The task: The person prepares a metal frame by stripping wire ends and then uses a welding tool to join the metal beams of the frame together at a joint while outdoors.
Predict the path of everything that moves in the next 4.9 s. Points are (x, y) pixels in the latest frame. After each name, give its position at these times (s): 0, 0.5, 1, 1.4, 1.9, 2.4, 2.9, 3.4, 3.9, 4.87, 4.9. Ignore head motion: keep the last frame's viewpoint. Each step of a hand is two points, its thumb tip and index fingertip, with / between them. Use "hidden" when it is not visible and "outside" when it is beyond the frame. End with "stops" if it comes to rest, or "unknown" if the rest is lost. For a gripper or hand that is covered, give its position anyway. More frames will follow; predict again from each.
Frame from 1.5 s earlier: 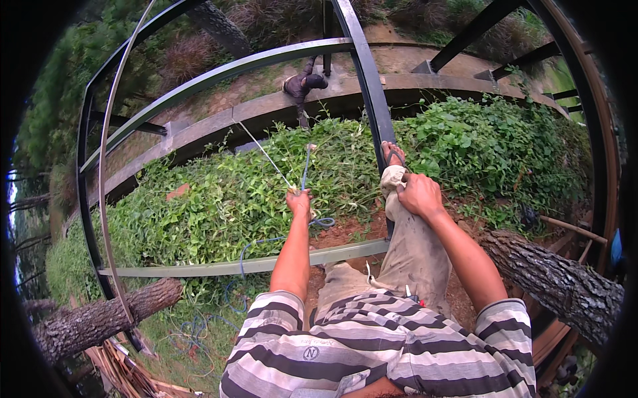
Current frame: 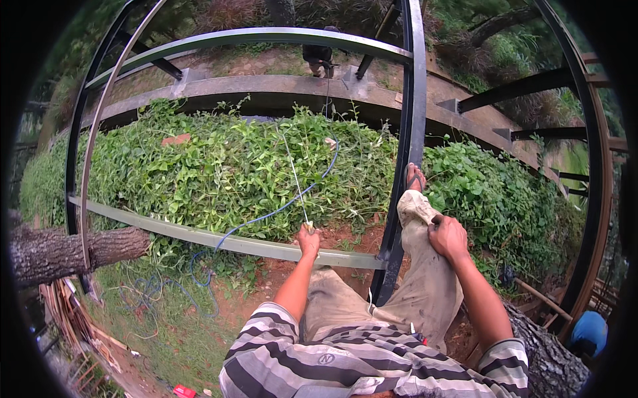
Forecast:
yellow tape measure with extended blade: (309, 228) (280, 313) (299, 361) (264, 376) (230, 392) outside outside outside outside outside outside
left hand: (317, 230)/(313, 226) (285, 312)/(283, 312) (297, 358)/(298, 361) (259, 374)/(264, 375) (231, 395)/(230, 388) outside outside outside outside outside outside
right hand: (434, 227)/(437, 221) (400, 195)/(413, 192) (336, 269)/(338, 253) (242, 369)/(242, 363) outside/(233, 391) outside outside outside outside outside outside

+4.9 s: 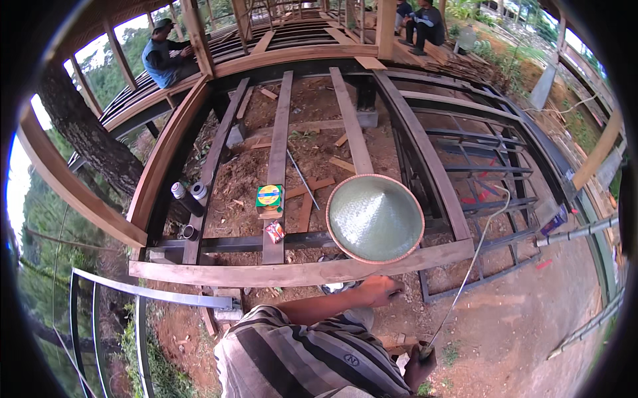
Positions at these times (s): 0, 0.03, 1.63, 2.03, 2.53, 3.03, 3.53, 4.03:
yellow tape measure with extended blade: (426, 351) (429, 344) (533, 347) (551, 332) (587, 298) (595, 287) (605, 263) (606, 241)
left hand: (396, 295)/(398, 288) (397, 294)/(398, 288) (504, 293)/(499, 290) (525, 299)/(523, 296) (569, 269)/(567, 266) (573, 264)/(569, 265) (564, 253)/(562, 254) (592, 229)/(590, 229)
right hand: (416, 346)/(419, 346) (420, 338)/(423, 338) (535, 342)/(528, 348) (553, 327)/(547, 330) (588, 294)/(585, 299) (596, 284)/(593, 287) (605, 261)/(604, 263) (606, 238)/(605, 241)

